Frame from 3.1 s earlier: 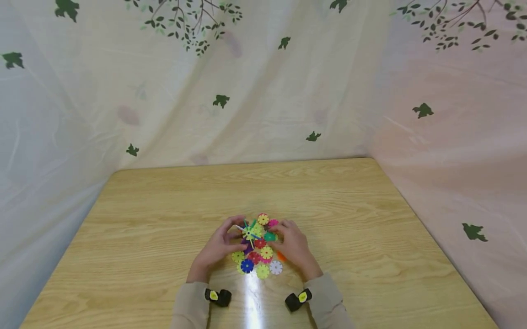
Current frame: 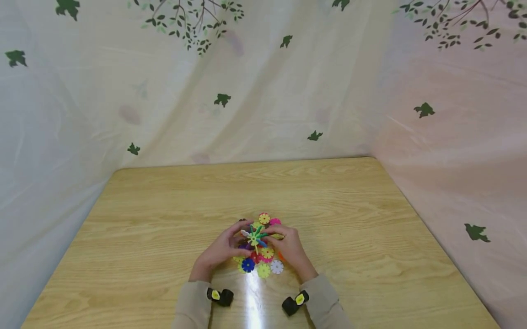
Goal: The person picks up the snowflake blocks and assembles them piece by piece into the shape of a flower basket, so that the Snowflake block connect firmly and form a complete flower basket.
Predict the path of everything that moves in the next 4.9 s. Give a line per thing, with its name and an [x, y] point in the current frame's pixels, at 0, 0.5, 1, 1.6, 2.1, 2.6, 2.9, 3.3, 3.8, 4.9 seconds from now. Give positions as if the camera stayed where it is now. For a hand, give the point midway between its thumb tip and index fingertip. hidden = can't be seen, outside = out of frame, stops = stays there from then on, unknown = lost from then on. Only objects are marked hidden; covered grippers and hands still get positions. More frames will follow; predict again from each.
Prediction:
multicolored snowflake block assembly: [254, 239] [245, 232] [245, 232] [246, 236] [248, 238] [247, 237] [247, 236] [248, 236] [253, 237] [246, 233]
green snowflake block: [263, 235] [253, 229] [252, 228] hidden hidden hidden hidden hidden hidden hidden
yellow snowflake block: hidden [269, 236] [271, 236] [264, 228] [263, 231] [261, 233] [261, 233] [261, 231] [263, 223] [249, 217]
left hand: [254, 236] [244, 230] [243, 230] [245, 237] [248, 238] [248, 236] [248, 236] [249, 235] [250, 231] [246, 232]
right hand: [263, 235] [270, 233] [271, 237] [269, 225] [267, 227] [264, 230] [264, 231] [264, 230] [268, 223] [266, 237]

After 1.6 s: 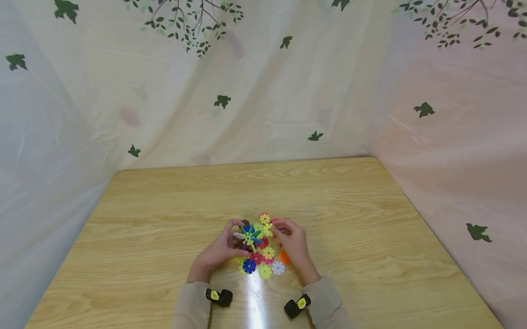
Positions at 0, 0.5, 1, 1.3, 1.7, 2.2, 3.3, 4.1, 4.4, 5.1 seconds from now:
yellow snowflake block: [267, 229] [265, 233] [264, 234] [263, 234] [263, 233] [265, 225] [251, 219] [252, 220] [254, 221] [262, 221]
yellow snowflake block: [268, 253] [268, 253] [268, 253] [268, 253] [268, 253] [268, 253] [268, 253] [271, 230] [269, 229] [262, 234]
right hand: [272, 227] [269, 229] [266, 232] [266, 232] [266, 232] [270, 225] [268, 238] [273, 228] [271, 226] [266, 231]

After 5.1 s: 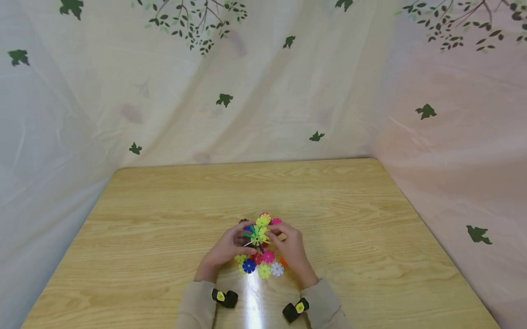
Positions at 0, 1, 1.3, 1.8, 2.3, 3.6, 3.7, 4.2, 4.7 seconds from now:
multicolored snowflake block assembly: [257, 238] [255, 238] [255, 239] [254, 239] [254, 239] [256, 238] [255, 239] [244, 234] [236, 232]
yellow snowflake block: [263, 221] [260, 222] [261, 224] [260, 225] [261, 226] [256, 223] [254, 225] [237, 220] [228, 219]
yellow snowflake block: [263, 234] [271, 229] [269, 232] [268, 233] [268, 234] [267, 225] [266, 227] [249, 219] [241, 216]
left hand: [258, 236] [256, 235] [257, 236] [257, 235] [257, 236] [257, 235] [256, 235] [247, 231] [240, 232]
right hand: [267, 231] [273, 226] [271, 228] [271, 229] [271, 231] [270, 227] [269, 228] [269, 231] [268, 254]

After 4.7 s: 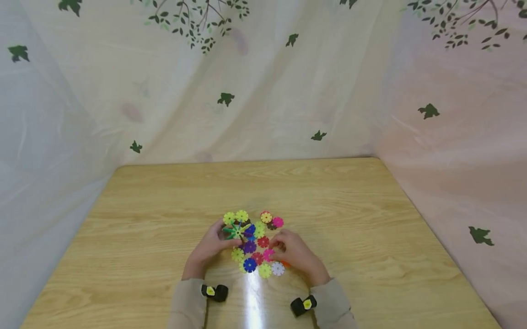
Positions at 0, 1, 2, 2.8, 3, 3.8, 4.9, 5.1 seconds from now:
multicolored snowflake block assembly: [237, 231] [247, 234] [255, 239] [255, 238] [256, 238] [262, 240] [255, 234] [255, 234]
yellow snowflake block: [230, 218] [241, 221] [250, 226] [248, 224] [248, 224] [251, 232] [241, 229] [241, 229]
yellow snowflake block: [242, 216] [253, 220] [262, 226] [260, 223] [261, 221] [260, 224] [248, 219] [249, 220]
pink snowflake block: [269, 254] [274, 237] [272, 235] [270, 232] [270, 229] [271, 226] [259, 218] [260, 219]
left hand: [241, 232] [251, 234] [261, 239] [261, 237] [261, 235] [261, 235] [252, 232] [252, 232]
right hand: [269, 253] [275, 235] [272, 234] [271, 229] [272, 227] [276, 225] [289, 257] [290, 257]

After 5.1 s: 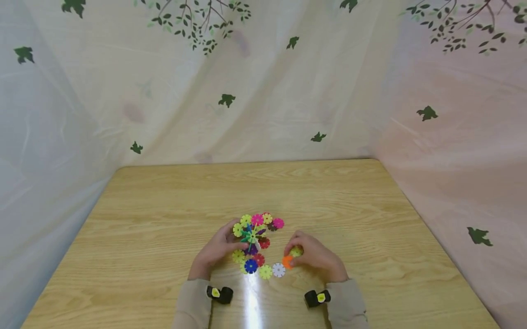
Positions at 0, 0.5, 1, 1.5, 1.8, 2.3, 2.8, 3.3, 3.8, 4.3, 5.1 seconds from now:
multicolored snowflake block assembly: [252, 235] [256, 237] [257, 240] [256, 238] [259, 235] [262, 244] [260, 242] stops
yellow snowflake block: [238, 229] [243, 232] [247, 234] [246, 231] [249, 231] [250, 245] [249, 243] stops
yellow snowflake block: [246, 220] [252, 223] [256, 226] [255, 224] [256, 222] [253, 234] [251, 232] stops
pink snowflake block: [258, 219] [263, 223] [267, 227] [266, 227] [267, 222] [263, 230] [260, 227] stops
orange snowflake block: [288, 261] [281, 229] [275, 236] [272, 236] [273, 231] [273, 234] [271, 231] stops
yellow snowflake block: [296, 251] [296, 251] [296, 251] [296, 251] [296, 251] [296, 251] [296, 251] [296, 251] [298, 253] [281, 237] [276, 239]
left hand: [249, 232] [253, 235] [256, 236] [255, 235] [257, 233] [262, 241] stops
right hand: [287, 259] [281, 230] [275, 234] [271, 233] [276, 227] [277, 228] [276, 227] [296, 245] [299, 250] [284, 235] [279, 236]

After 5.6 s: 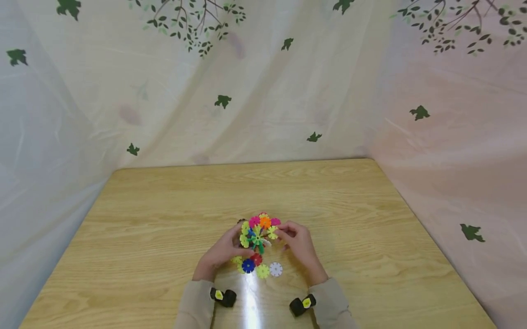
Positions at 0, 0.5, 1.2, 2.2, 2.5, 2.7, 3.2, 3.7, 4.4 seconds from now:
multicolored snowflake block assembly: [257, 237] [258, 237] [260, 242] [247, 231] [246, 231] [247, 232] [249, 234] [251, 237] [253, 238]
yellow snowflake block: [245, 240] [246, 246] [251, 254] [237, 242] [237, 243] [237, 244] [240, 246] [243, 248] [244, 249]
yellow snowflake block: [245, 228] [246, 233] [246, 242] [230, 232] [231, 232] [231, 233] [235, 234] [238, 236] [240, 237]
pink snowflake block: [254, 222] [253, 225] [251, 231] [234, 221] [235, 221] [236, 222] [239, 223] [243, 225] [245, 227]
orange snowflake block: [265, 222] [264, 223] [261, 227] [243, 214] [244, 215] [245, 216] [249, 218] [253, 219] [254, 221]
yellow snowflake block: [273, 232] [273, 231] [272, 230] [256, 217] [256, 218] [257, 218] [261, 222] [263, 225] [265, 226]
white snowflake block: [276, 269] [276, 269] [276, 269] [275, 269] [276, 268] [276, 260] [275, 234] [271, 236] [272, 237]
left hand: [257, 236] [257, 238] [253, 241] [240, 231] [241, 232] [241, 232] [244, 233] [245, 236] [249, 237]
right hand: [276, 230] [277, 227] [276, 226] [275, 267] [276, 265] [277, 255] [279, 234] [275, 236] [275, 235]

